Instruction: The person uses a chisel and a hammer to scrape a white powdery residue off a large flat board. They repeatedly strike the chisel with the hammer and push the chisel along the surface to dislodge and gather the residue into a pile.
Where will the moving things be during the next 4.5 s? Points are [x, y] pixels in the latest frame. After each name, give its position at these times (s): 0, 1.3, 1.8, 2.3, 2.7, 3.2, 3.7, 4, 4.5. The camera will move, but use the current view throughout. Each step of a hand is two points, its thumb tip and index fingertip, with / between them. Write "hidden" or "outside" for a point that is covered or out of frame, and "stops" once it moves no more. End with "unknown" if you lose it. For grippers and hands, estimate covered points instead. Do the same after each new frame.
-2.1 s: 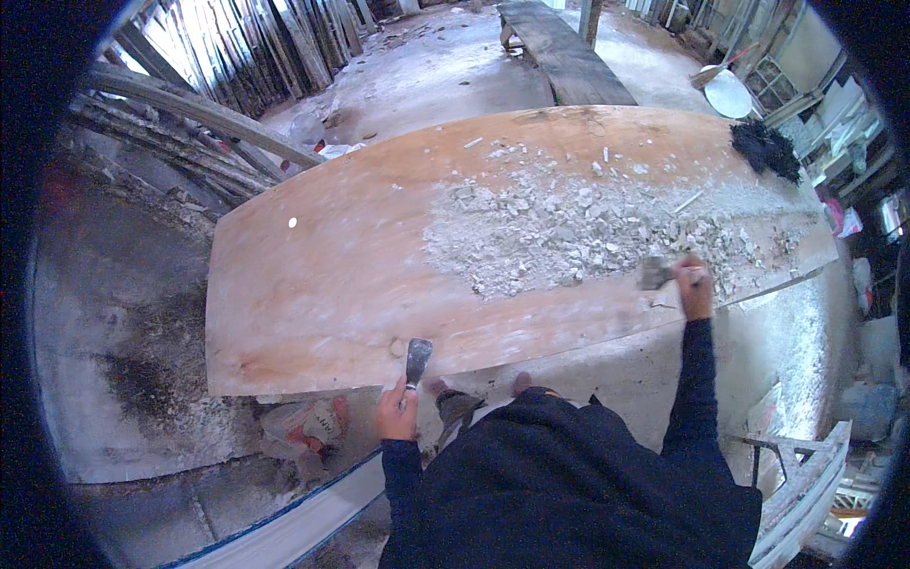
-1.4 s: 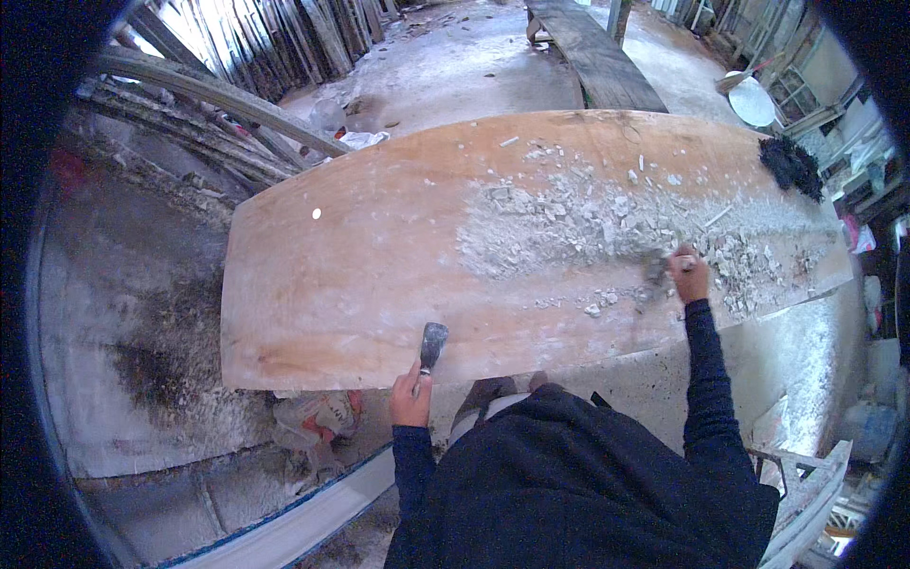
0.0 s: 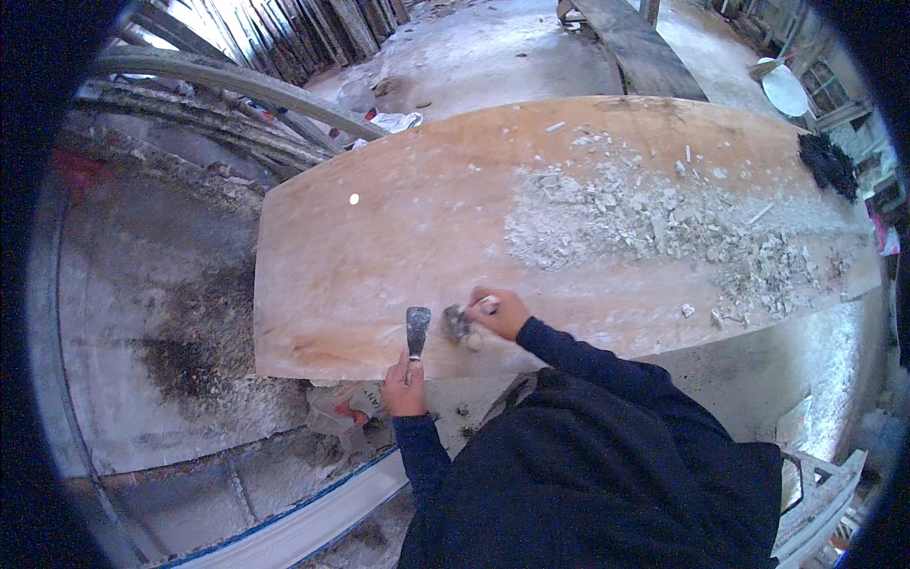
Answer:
metal putty scraper: [417, 337] [423, 340] [384, 354] [368, 345] [373, 345] [388, 325] [414, 324] [383, 341] [392, 340]
small dusty paintbrush: [465, 316] [640, 291] [591, 305] [425, 352] [553, 341] [478, 363] [735, 317] [468, 344] [579, 241]
left hand: [418, 369]/[404, 351] [431, 369]/[415, 353] [388, 380]/[371, 365] [370, 370]/[356, 354] [372, 369]/[358, 351] [384, 351]/[373, 331] [414, 352]/[400, 334] [390, 367]/[373, 353] [394, 367]/[380, 353]
right hand: [470, 312]/[475, 306] [651, 301]/[652, 298] [603, 297]/[607, 299] [441, 353]/[446, 344] [566, 335]/[572, 334] [499, 364]/[502, 359] [730, 312]/[734, 312] [486, 347]/[487, 337] [593, 238]/[599, 238]

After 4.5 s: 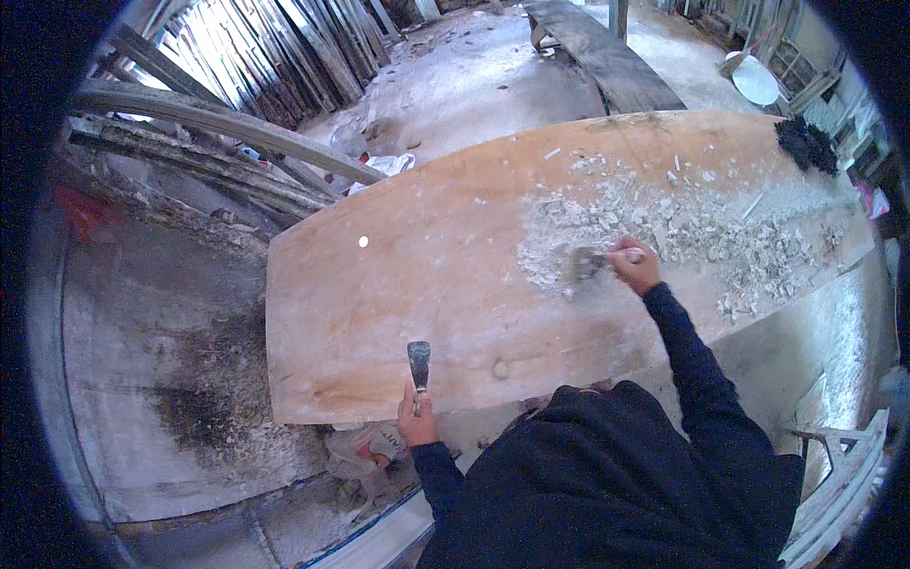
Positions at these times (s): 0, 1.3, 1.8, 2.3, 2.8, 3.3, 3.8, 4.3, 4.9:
metal putty scraper: [419, 371] [495, 341] [488, 355] [503, 343] [530, 343] [527, 352] [523, 344] [485, 346] [446, 378]
small dusty paintbrush: [596, 260] [557, 309] [743, 254] [620, 304] [641, 298] [758, 258] [631, 326] [651, 304] [698, 285]
left hand: [423, 398]/[407, 385] [494, 371]/[483, 356] [489, 385]/[477, 368] [501, 374]/[490, 358] [527, 370]/[516, 353] [524, 379]/[512, 361] [520, 373]/[509, 357] [489, 376]/[472, 358] [452, 404]/[434, 393]
right hand: [609, 256]/[614, 255] [566, 311]/[571, 304] [734, 248]/[739, 251] [628, 301]/[632, 300] [654, 299]/[658, 296] [752, 250]/[756, 250] [642, 324]/[647, 322] [657, 309]/[658, 308] [708, 277]/[710, 276]

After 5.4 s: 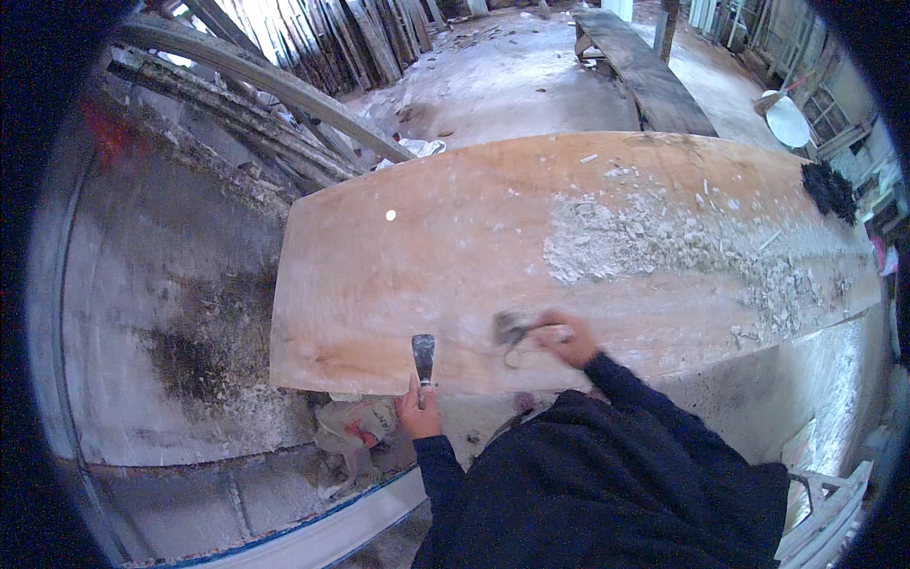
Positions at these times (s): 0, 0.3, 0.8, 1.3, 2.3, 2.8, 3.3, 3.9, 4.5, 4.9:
metal putty scraper: [424, 364] [431, 353] [447, 338] [510, 322] [473, 272] [488, 213] [471, 240] [465, 239] [462, 252] [457, 250]
small dusty paintbrush: [523, 330] [476, 294] [724, 280] [524, 210] [524, 188] [689, 220] [632, 206] [617, 211] stops
left hand: [432, 390]/[416, 378] [434, 383]/[416, 367] [442, 366]/[432, 346] [499, 353]/[489, 332] [467, 297]/[464, 281] [484, 229]/[481, 223] [470, 257]/[466, 250] [465, 256]/[462, 251] [463, 264]/[459, 260] [458, 263]/[454, 256]
right hand: [542, 338]/[542, 328] [487, 297]/[490, 292] [720, 282]/[721, 281] [524, 213]/[528, 209] [533, 185]/[536, 184] [700, 221]/[701, 225] [647, 212]/[647, 213] [632, 220]/[633, 219] [628, 223]/[631, 221] [627, 226]/[630, 225]

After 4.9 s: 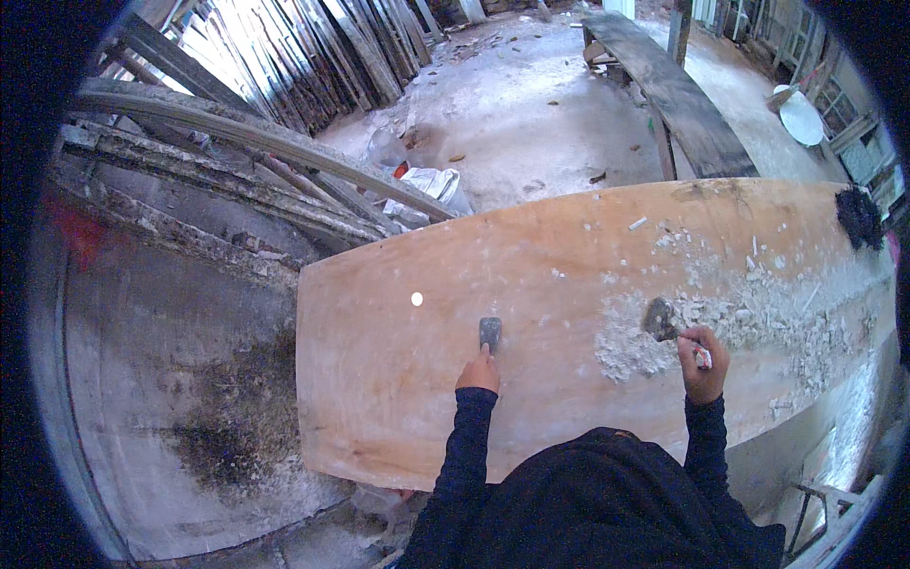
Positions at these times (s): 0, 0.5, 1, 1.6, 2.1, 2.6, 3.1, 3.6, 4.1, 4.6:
metal putty scraper: [489, 339] [486, 329] [495, 337] [507, 330] [498, 307] [498, 297] [494, 294] [488, 282] [490, 253] [494, 268]
small dusty paintbrush: [671, 327] [672, 334] [659, 335] [662, 335] [658, 337] [655, 337] [653, 338] [660, 343] [653, 331] [647, 328]
left hand: [492, 355]/[486, 343] [489, 349]/[483, 339] [497, 356]/[492, 343] [509, 350]/[503, 337] [502, 318]/[496, 310] [502, 317]/[494, 309] [499, 310]/[491, 302] [491, 294]/[486, 287] [491, 263]/[487, 256] [491, 286]/[488, 276]

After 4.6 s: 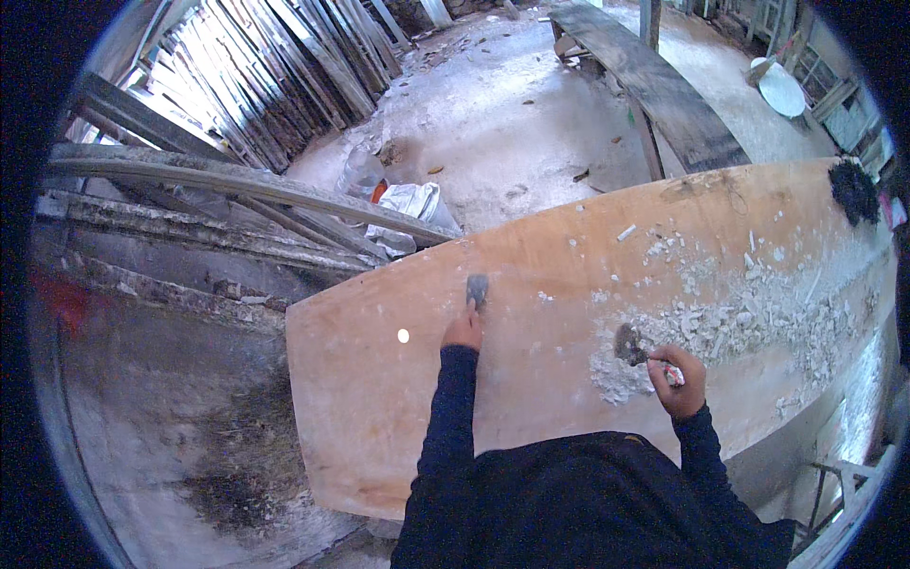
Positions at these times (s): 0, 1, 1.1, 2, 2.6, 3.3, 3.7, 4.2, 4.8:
metal putty scraper: [476, 294] [518, 368] [517, 354] [521, 353] [543, 356] [549, 380] [548, 370] [543, 375] [542, 360]
small dusty paintbrush: [641, 353] [656, 381] [651, 380] [653, 395] [651, 399] [656, 403] [644, 403] [646, 413] [649, 401]
left hand: [475, 315]/[471, 303] [517, 392]/[513, 376] [517, 379]/[512, 364] [521, 380]/[517, 362] [542, 381]/[537, 364] [549, 405]/[545, 385] [550, 395]/[546, 379] [546, 397]/[540, 381] [547, 383]/[540, 366]
right hand: [654, 364]/[657, 358] [667, 390]/[671, 384] [664, 392]/[668, 386] [663, 406]/[669, 399] [664, 410]/[668, 402] [666, 414]/[671, 407] [657, 413]/[662, 405] [659, 422]/[662, 416] [663, 410]/[666, 406]

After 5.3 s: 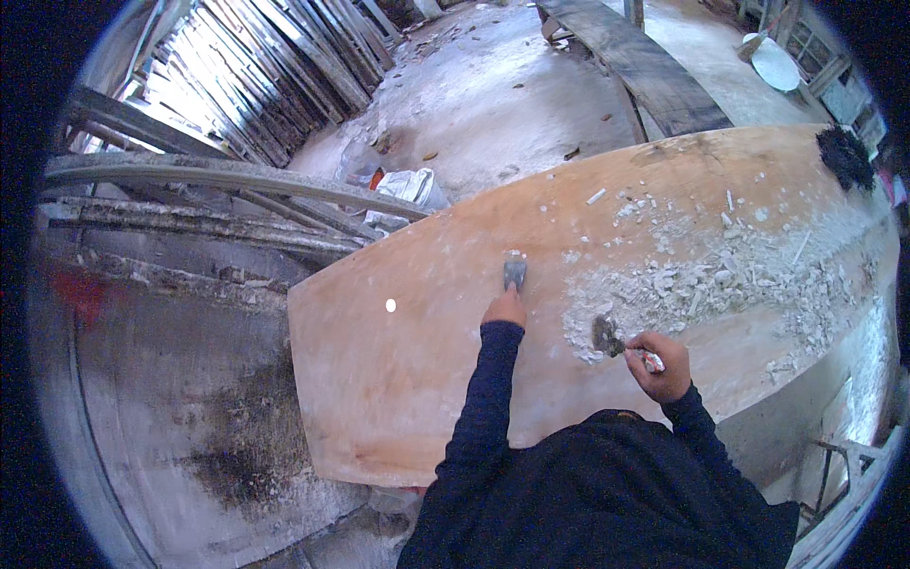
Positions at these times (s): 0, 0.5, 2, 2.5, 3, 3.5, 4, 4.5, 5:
metal putty scraper: [515, 276] [516, 285] [475, 373] [477, 369] [477, 367] [476, 367] [476, 367] [475, 365] [435, 405]
small dusty paintbrush: [619, 344] [599, 327] [436, 231] [667, 245] [433, 277] [669, 254] [448, 298] [665, 271] [470, 324]
left hand: [518, 296]/[512, 284] [515, 301]/[509, 288] [481, 395]/[468, 385] [481, 393]/[469, 382] [480, 388]/[469, 376] [482, 388]/[470, 380] [479, 389]/[468, 377] [480, 388]/[467, 376] [445, 427]/[434, 420]
right hand: [632, 353]/[635, 347] [612, 329]/[616, 324] [439, 228]/[448, 221] [663, 234]/[673, 231] [436, 271]/[444, 266] [674, 240]/[679, 239] [448, 293]/[456, 285] [673, 253]/[680, 257] [474, 318]/[480, 315]

